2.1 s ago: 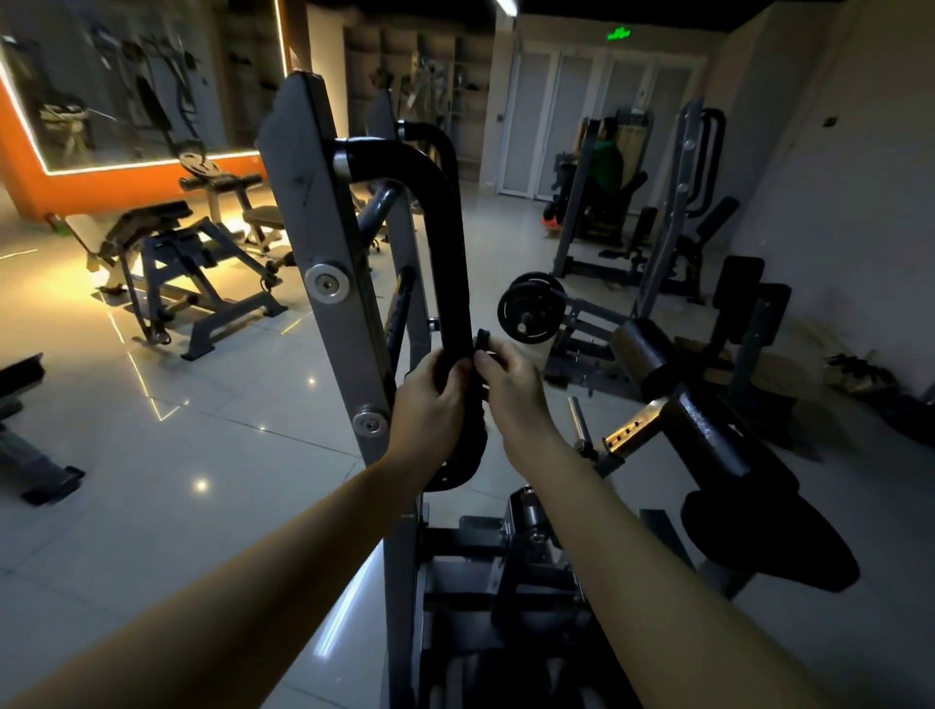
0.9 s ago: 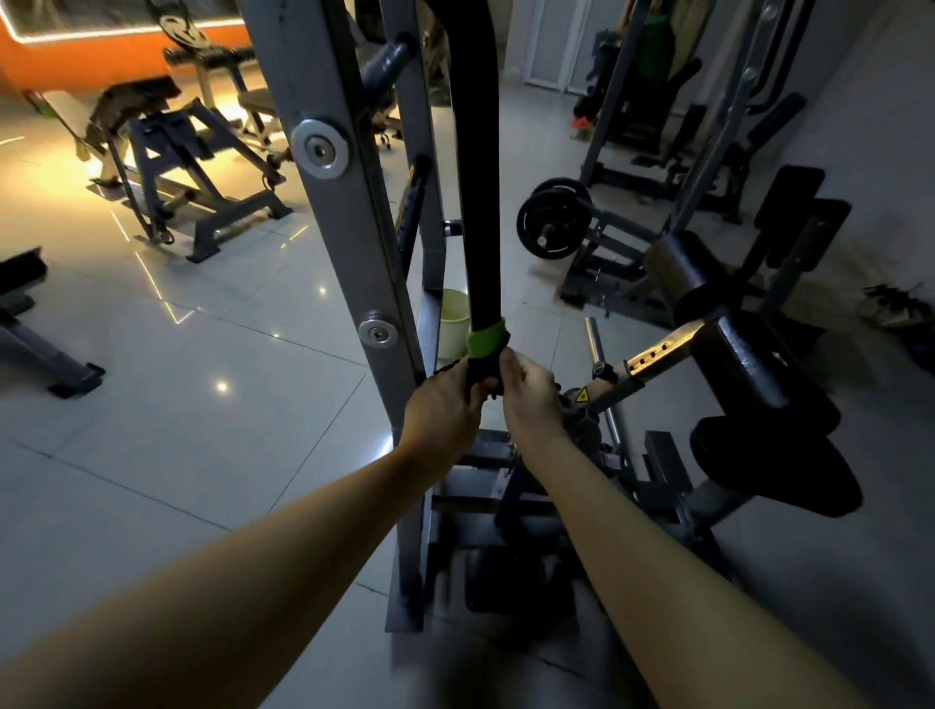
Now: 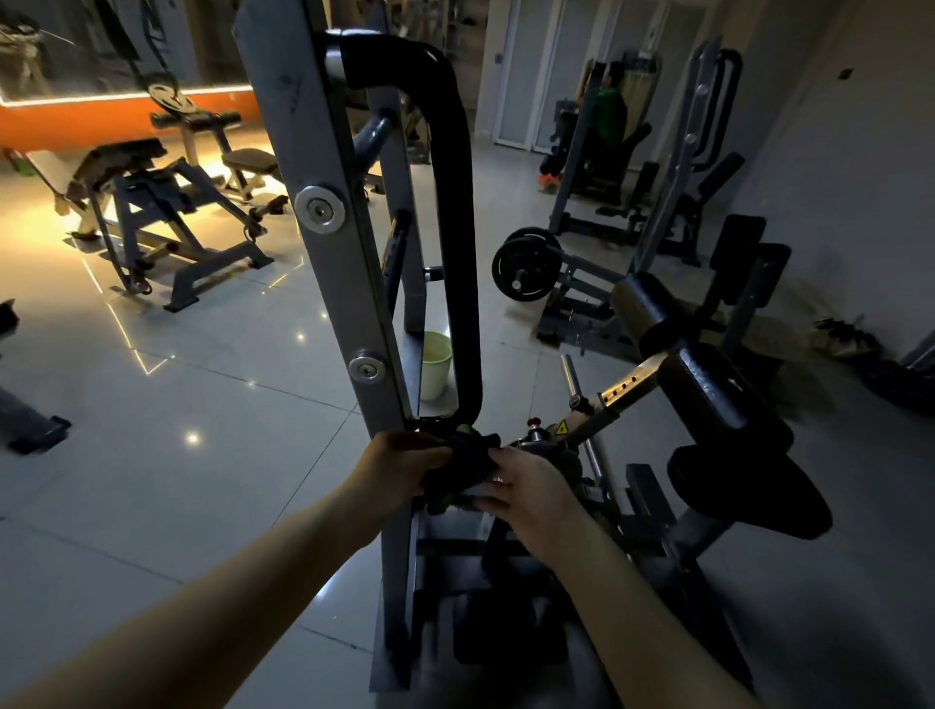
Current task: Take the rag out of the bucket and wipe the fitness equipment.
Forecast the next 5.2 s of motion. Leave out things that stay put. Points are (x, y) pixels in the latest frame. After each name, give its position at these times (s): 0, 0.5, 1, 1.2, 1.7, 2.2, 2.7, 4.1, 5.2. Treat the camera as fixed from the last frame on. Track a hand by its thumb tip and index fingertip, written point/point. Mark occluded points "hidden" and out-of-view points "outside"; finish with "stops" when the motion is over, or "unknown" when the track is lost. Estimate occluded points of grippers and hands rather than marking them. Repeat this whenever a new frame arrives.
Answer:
dark gray and green rag: (462, 463) (444, 432) (429, 486) (433, 432) (413, 440) (441, 451) (499, 423) (443, 410) (454, 415)
left hand: (446, 454)/(450, 457) (373, 436)/(363, 424) (383, 394)/(339, 381) (388, 350)/(352, 332) (382, 346)/(376, 345) (381, 345)/(377, 346) (376, 353)/(370, 357) (385, 370)/(373, 360) (453, 434)/(456, 436)
right hand: (488, 453)/(474, 458) (448, 422)/(448, 410) (437, 466)/(435, 486) (445, 410)/(446, 417) (408, 397)/(424, 431) (446, 429)/(462, 439) (509, 410)/(509, 401) (445, 373)/(440, 392) (476, 397)/(468, 382)

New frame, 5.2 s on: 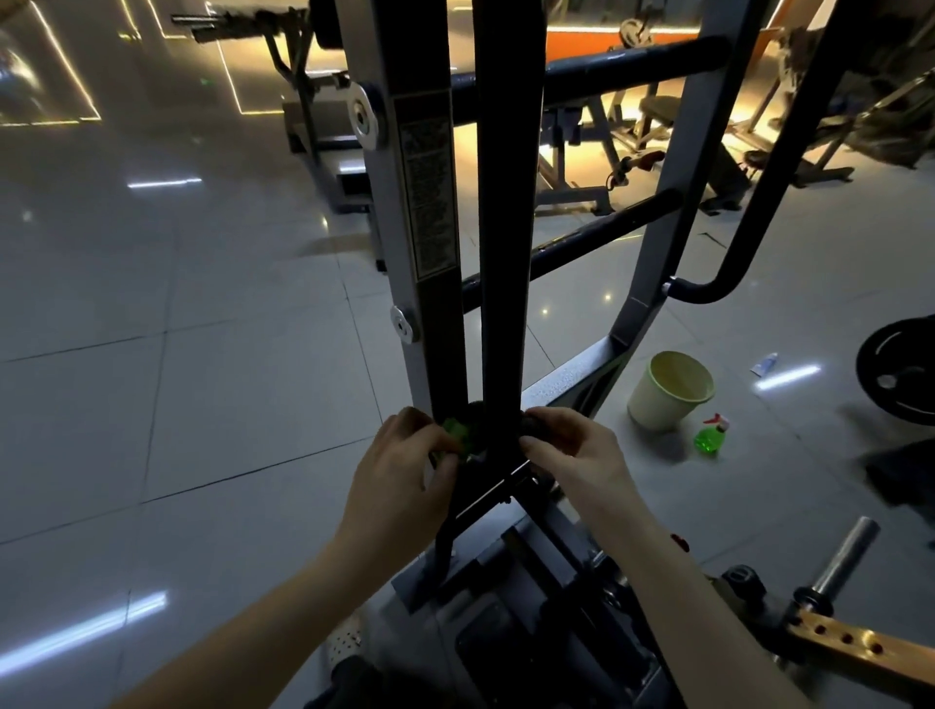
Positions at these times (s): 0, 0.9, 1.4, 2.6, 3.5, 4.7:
dark gray and green rag: (475, 436) (471, 445) (479, 442) (488, 447) (537, 404) (500, 471)
left hand: (450, 451)/(453, 455) (444, 460)/(448, 464) (457, 491)/(462, 432) (481, 438)/(495, 426) (478, 391)/(500, 372) (434, 360)/(418, 334)
right hand: (524, 440)/(523, 417) (541, 414)/(507, 408) (533, 415)/(499, 408) (512, 423)/(497, 426) (552, 387)/(557, 382) (520, 462)/(516, 459)

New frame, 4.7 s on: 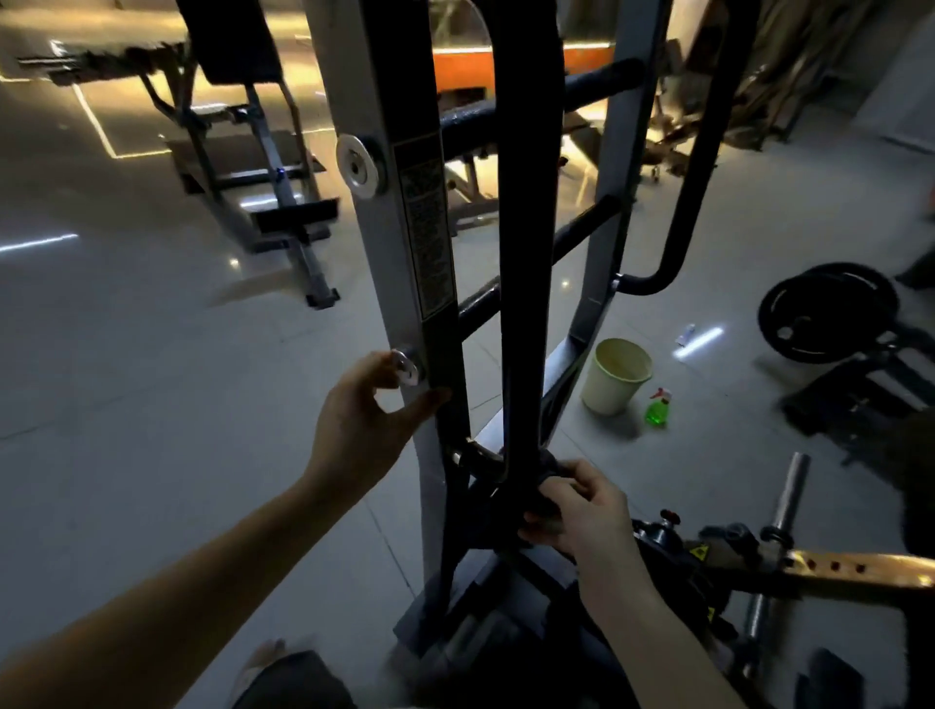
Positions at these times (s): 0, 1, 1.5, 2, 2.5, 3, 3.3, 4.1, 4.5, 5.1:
dark gray and green rag: (522, 494) (448, 461) (342, 429) (288, 287) (318, 183) (467, 72) (538, 123) (544, 123) (573, 145) (576, 121)
left hand: (443, 398)/(420, 374) (354, 399)/(407, 348) (359, 404)/(395, 391) (298, 272)/(316, 264) (376, 127)/(361, 120) (518, 9)/(506, 11) (615, 6)/outside (577, 69)/(587, 64) (583, 44)/(600, 49) (599, 41)/(619, 12)
right hand: (538, 481)/(534, 478) (448, 444)/(423, 462) (371, 442)/(369, 418) (310, 282)/(324, 284) (349, 157)/(335, 164) (495, 17)/(475, 8) (601, 15)/outside (606, 44)/(578, 97) (650, 27)/(652, 72) (600, 77)/(604, 91)

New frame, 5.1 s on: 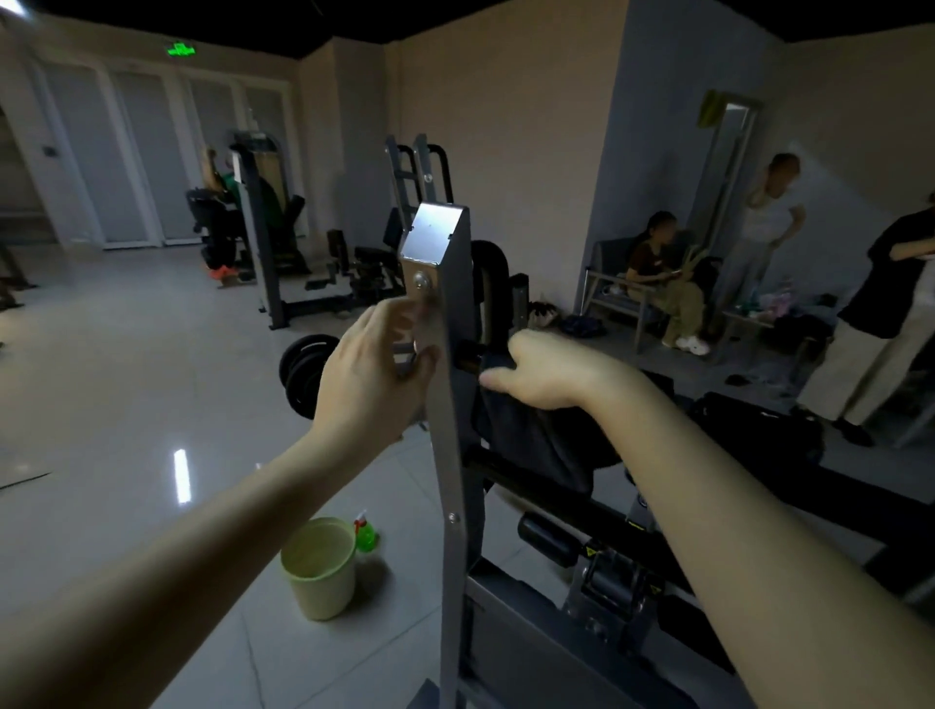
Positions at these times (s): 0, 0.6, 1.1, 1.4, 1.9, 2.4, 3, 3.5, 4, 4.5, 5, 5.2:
dark gray and green rag: (538, 424) (520, 414) (520, 414) (520, 422) (504, 417) (518, 415) (596, 434) (583, 432) (681, 493) (812, 578) (839, 592) (836, 560)
left hand: (428, 346)/(419, 310) (436, 355)/(425, 288) (433, 355)/(419, 288) (433, 360)/(413, 276) (415, 330)/(428, 248) (408, 342)/(427, 249) (565, 453)/(568, 362) (639, 438)/(641, 384) (723, 469)/(720, 435) (878, 524)/(841, 464) (899, 538)/(886, 475) (852, 526)/(843, 465)
right hand: (480, 374)/(521, 382) (463, 354)/(481, 366) (465, 332)/(473, 348) (461, 355)/(477, 365) (462, 368)/(492, 363) (497, 388)/(515, 380) (595, 450)/(611, 401) (741, 409)/(761, 431) (857, 466)/(824, 432) outside outside outside

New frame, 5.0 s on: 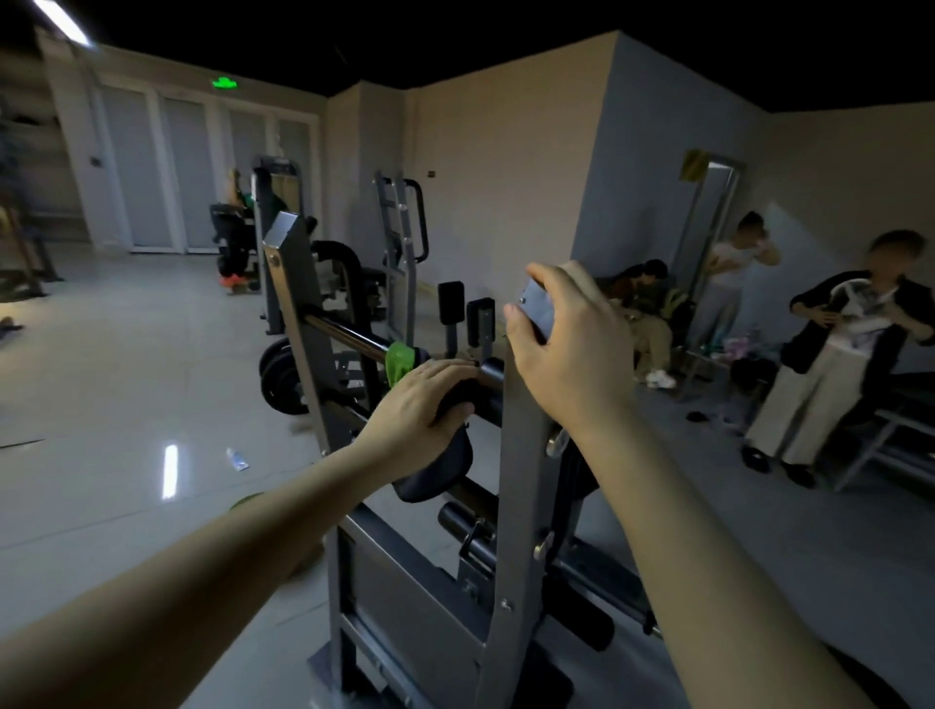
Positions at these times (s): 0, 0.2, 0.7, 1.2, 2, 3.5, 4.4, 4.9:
dark gray and green rag: (434, 431) (440, 416) (460, 420) (463, 399) (451, 427) (489, 387) (467, 394) (464, 446)
left hand: (468, 403)/(477, 374) (448, 397)/(454, 366) (465, 394)/(455, 408) (502, 390)/(482, 420) (436, 397)/(431, 401) (484, 384)/(493, 378) (442, 418)/(458, 404) (431, 394)/(459, 403)
right hand: (512, 305)/(530, 271) (510, 301)/(529, 268) (516, 301)/(531, 266) (515, 301)/(532, 271) (515, 299)/(531, 273) (513, 299)/(529, 269) (515, 298)/(533, 263) (539, 399)/(577, 355)

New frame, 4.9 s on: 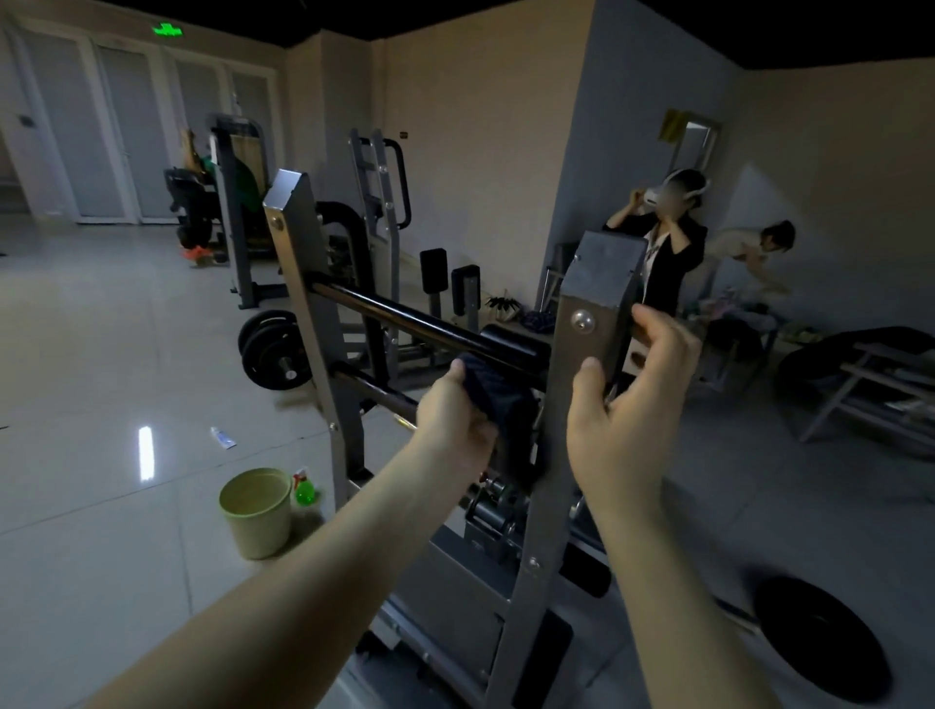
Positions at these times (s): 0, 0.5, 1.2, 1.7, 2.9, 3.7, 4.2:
dark gray and green rag: (501, 412) (492, 446) (427, 528) (402, 476) (427, 443) (394, 442) (387, 433)
left hand: (466, 361)/(492, 369) (461, 419)/(479, 404) (429, 486)/(437, 485) (386, 437)/(382, 445) (399, 441)/(384, 453) (367, 411)/(361, 415) (340, 409)/(336, 404)
right hand: (595, 360)/(636, 314) (581, 457)/(597, 429) (468, 503)/(469, 497) (458, 414)/(466, 405) (410, 392)/(447, 435) (397, 392)/(413, 418) (353, 387)/(389, 390)

